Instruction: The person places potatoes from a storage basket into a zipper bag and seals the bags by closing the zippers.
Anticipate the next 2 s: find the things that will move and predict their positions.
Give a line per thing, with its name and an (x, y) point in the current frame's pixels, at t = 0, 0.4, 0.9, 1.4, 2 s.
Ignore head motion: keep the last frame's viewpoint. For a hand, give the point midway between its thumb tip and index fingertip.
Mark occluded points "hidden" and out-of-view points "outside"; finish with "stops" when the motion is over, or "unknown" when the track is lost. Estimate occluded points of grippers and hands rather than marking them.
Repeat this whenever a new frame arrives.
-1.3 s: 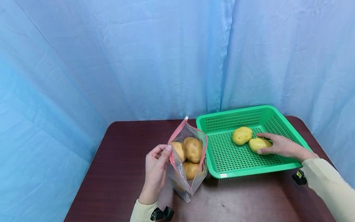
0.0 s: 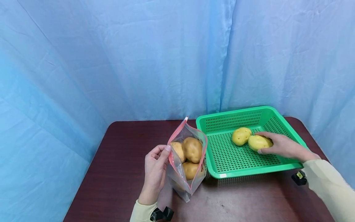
yellow potato: (260, 143) (263, 142) (264, 142) (258, 144) (249, 147)
right hand: (258, 142) (261, 140) (261, 139) (256, 142) (247, 145)

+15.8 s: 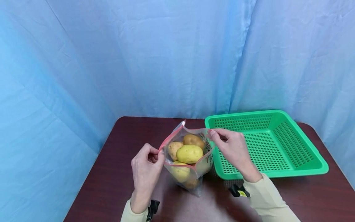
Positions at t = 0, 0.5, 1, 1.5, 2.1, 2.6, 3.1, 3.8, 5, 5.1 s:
clear zipper bag with red seal: (189, 158) (189, 158) (189, 158) (186, 158) (178, 159) (180, 159) stops
left hand: (164, 152) (175, 117) (183, 117) (170, 121) (144, 128) (142, 142) (146, 144) (146, 147) stops
right hand: (212, 132) (207, 135) (214, 140) (211, 170) (218, 153) (221, 142) (216, 137) (165, 146) (152, 150) (153, 149)

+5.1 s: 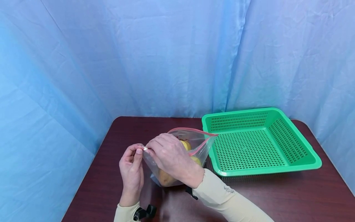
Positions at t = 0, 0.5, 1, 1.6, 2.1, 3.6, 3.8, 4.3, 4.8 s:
left hand: (145, 147) (142, 145) (148, 146) (149, 144) stops
right hand: (151, 148) (162, 146) (161, 148) (167, 145) (173, 146) (190, 146) (192, 146) (196, 147) (201, 148)

